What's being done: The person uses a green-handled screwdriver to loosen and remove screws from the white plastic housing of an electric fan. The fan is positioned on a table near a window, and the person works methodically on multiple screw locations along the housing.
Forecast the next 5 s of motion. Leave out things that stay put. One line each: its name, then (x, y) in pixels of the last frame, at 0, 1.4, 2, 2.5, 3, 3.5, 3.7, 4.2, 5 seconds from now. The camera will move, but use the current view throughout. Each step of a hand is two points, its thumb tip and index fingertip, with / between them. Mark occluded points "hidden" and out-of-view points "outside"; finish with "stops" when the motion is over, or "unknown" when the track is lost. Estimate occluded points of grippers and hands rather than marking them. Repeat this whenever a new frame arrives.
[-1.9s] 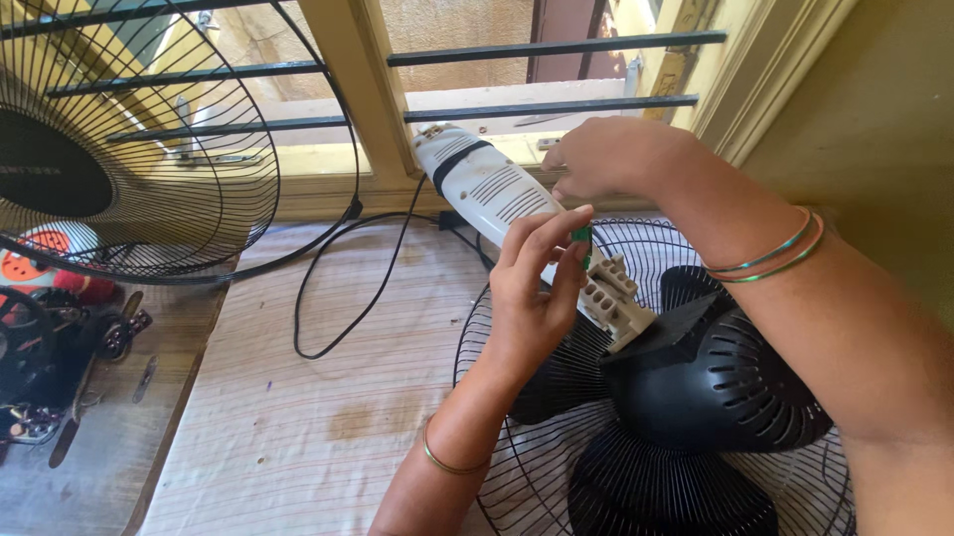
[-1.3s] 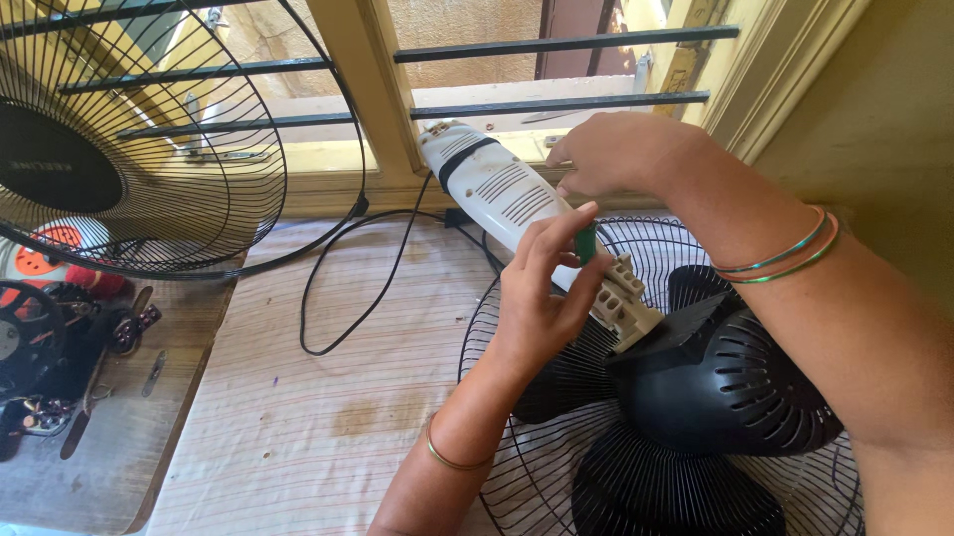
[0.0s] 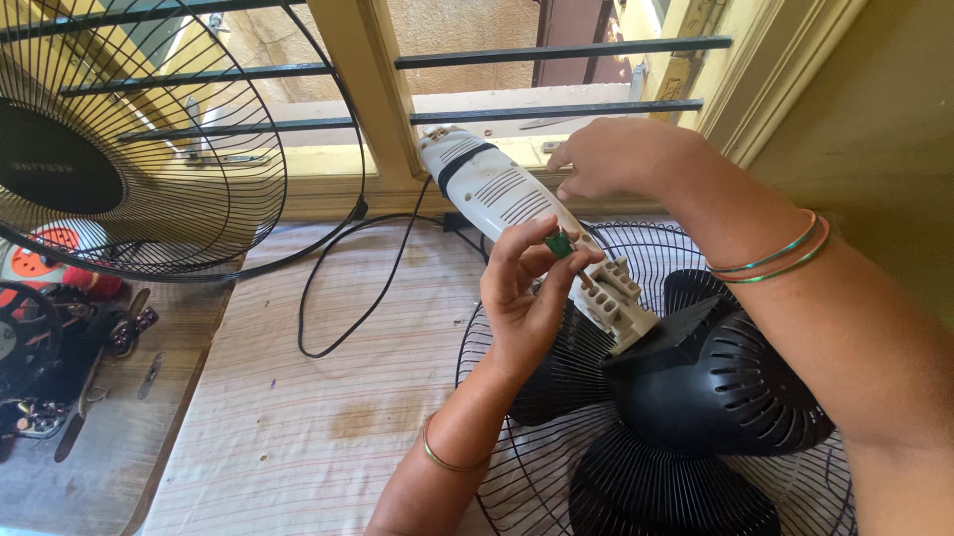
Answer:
green-handled screwdriver: (566, 253) (586, 256) (598, 246) (604, 243) (599, 243) (602, 243) (596, 252) (592, 245) (591, 253)
left hand: (580, 259)/(553, 216) (607, 263)/(573, 200) (593, 254)/(592, 196) (604, 258)/(595, 200) (614, 262)/(603, 201) (601, 261)/(589, 193) (615, 264)/(593, 198) (591, 260)/(586, 205) (612, 262)/(584, 220)

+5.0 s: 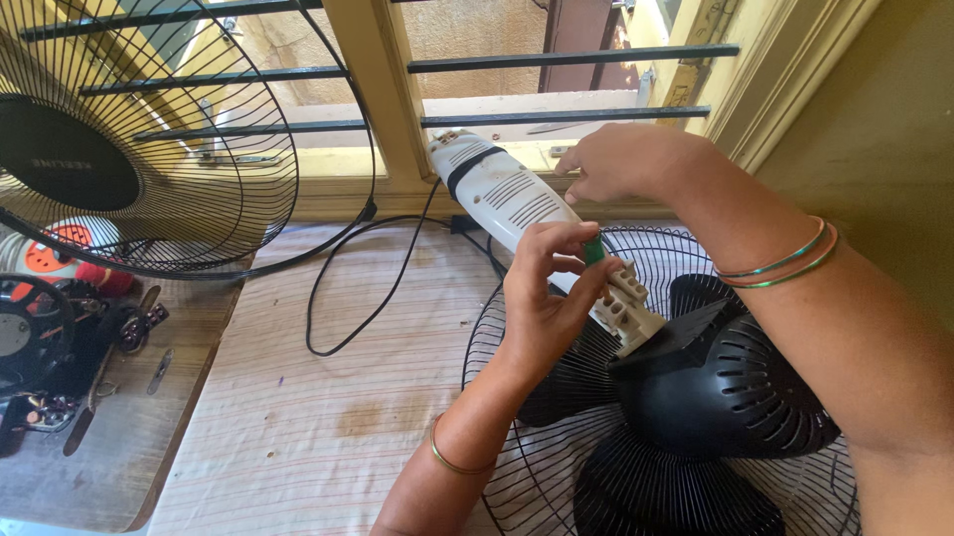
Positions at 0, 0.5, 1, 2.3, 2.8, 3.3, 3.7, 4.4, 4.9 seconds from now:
green-handled screwdriver: (595, 255) (593, 254) (597, 254) (602, 253) (600, 254) (608, 259) (613, 266) (608, 264) (602, 265)
left hand: (615, 264)/(589, 222) (603, 265)/(597, 214) (598, 266)/(591, 220) (601, 264)/(606, 223) (602, 264)/(607, 226) (610, 269)/(613, 223) stops

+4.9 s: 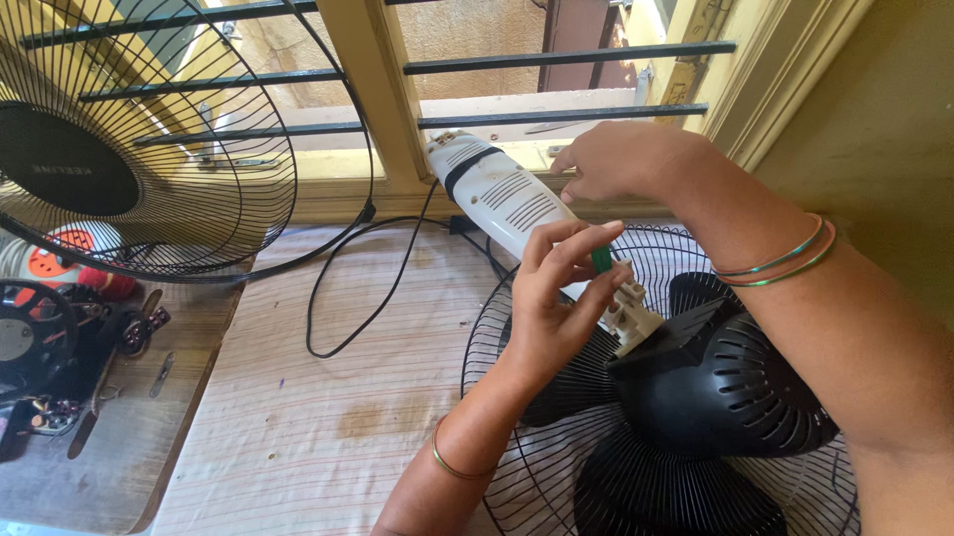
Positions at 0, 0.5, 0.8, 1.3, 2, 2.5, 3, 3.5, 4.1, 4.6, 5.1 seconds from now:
green-handled screwdriver: (602, 264) (610, 267) (617, 254) (610, 256) (567, 232) (602, 204) (688, 190) (695, 201) (679, 223) (685, 232) (695, 224)
black electric fan with white housing: (653, 369) (653, 369) (653, 369) (653, 369) (653, 369) (653, 369) (675, 358) (673, 357) (679, 367) (694, 372) (683, 371)
left hand: (622, 271)/(614, 226) (605, 265)/(597, 216) (623, 273)/(614, 213) (619, 271)/(606, 211) (579, 240)/(577, 221) (618, 252)/(617, 235) (635, 263)/(635, 245) (604, 251)/(612, 219) (570, 237)/(567, 204) (596, 253)/(611, 224) (611, 241)/(628, 221)
right hand: (569, 199)/(556, 170) (569, 200)/(554, 168) (568, 198)/(554, 169) (569, 198)/(558, 169) (577, 210)/(559, 189) (656, 234)/(617, 196) (668, 218)/(690, 133) (676, 227)/(726, 144) (691, 216)/(709, 180) (701, 222)/(698, 187) (706, 214)/(712, 183)

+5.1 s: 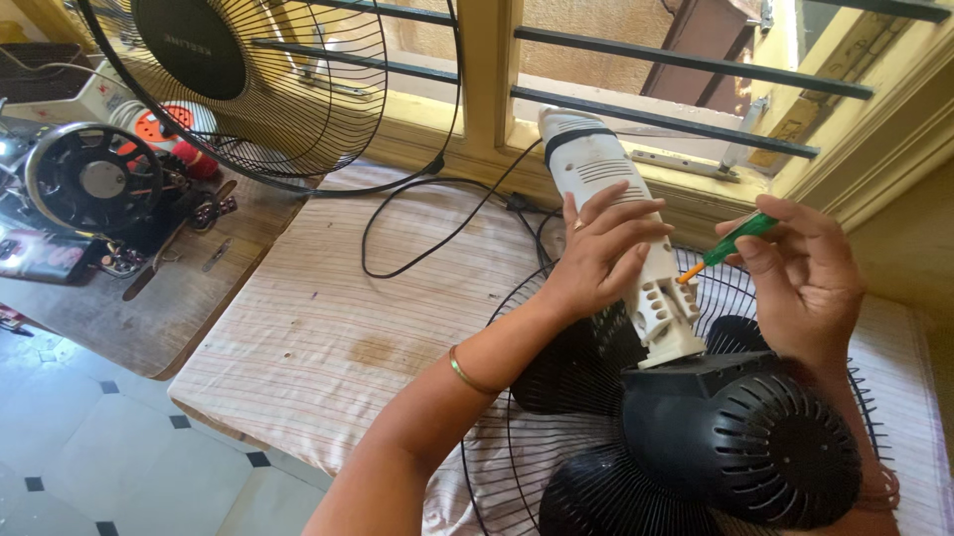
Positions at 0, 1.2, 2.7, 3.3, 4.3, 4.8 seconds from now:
green-handled screwdriver: (726, 247) (727, 248) (723, 245) (719, 244) (723, 247) (749, 243)
black electric fan with white housing: (668, 381) (660, 378) (650, 361) stops
left hand: (641, 247)/(664, 233) (596, 153)/(568, 145) (655, 181)/(666, 159) stops
right hand: (740, 240)/(755, 210) (744, 249)/(774, 213) (756, 226)/(776, 209) (749, 229)/(758, 199) (731, 234)/(764, 202) (778, 230)/(811, 208)

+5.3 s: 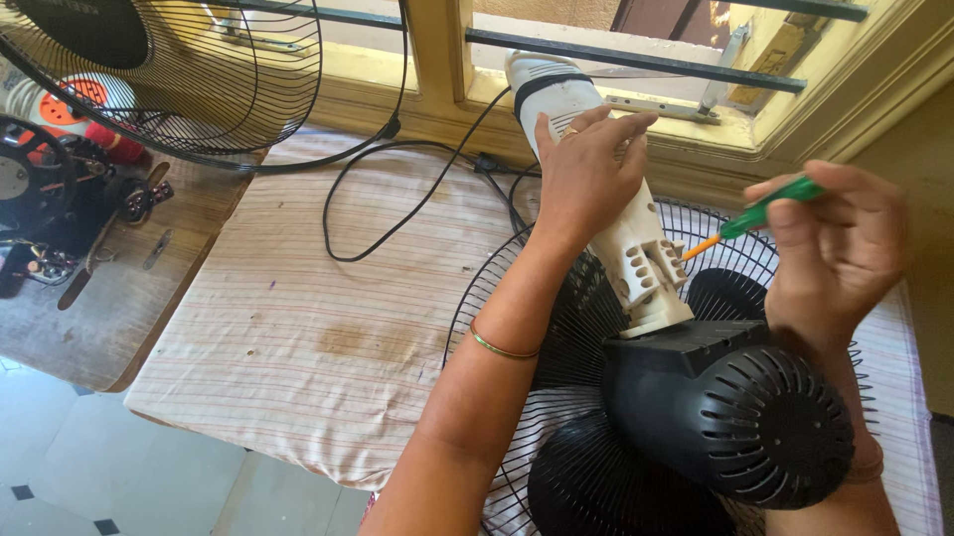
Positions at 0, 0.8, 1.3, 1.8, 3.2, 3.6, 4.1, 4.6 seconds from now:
right hand: (784, 197)/(807, 179) (783, 190)/(802, 180) (782, 203)/(785, 171) (760, 208)/(783, 161) (807, 212)/(796, 184) (792, 205)/(811, 188) (762, 223)/(789, 177) (760, 231)/(793, 163)

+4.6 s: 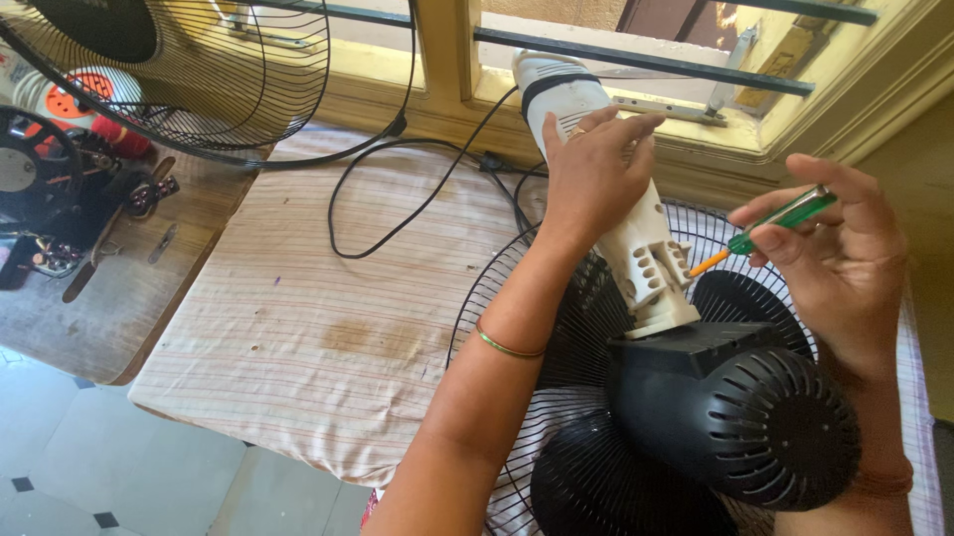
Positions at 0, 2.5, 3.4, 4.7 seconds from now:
green-handled screwdriver: (757, 234) hidden (609, 212) (639, 241)
black electric fan with white housing: (657, 350) (709, 277) (661, 273) (693, 294)
left hand: (648, 143)/(660, 118) (776, 51)/(779, 37) (595, 218)/(594, 202) (629, 250)/(613, 245)
right hand: (757, 231)/(789, 164) (693, 195)/(626, 154) (675, 240)/(653, 158) (763, 293)/(787, 264)

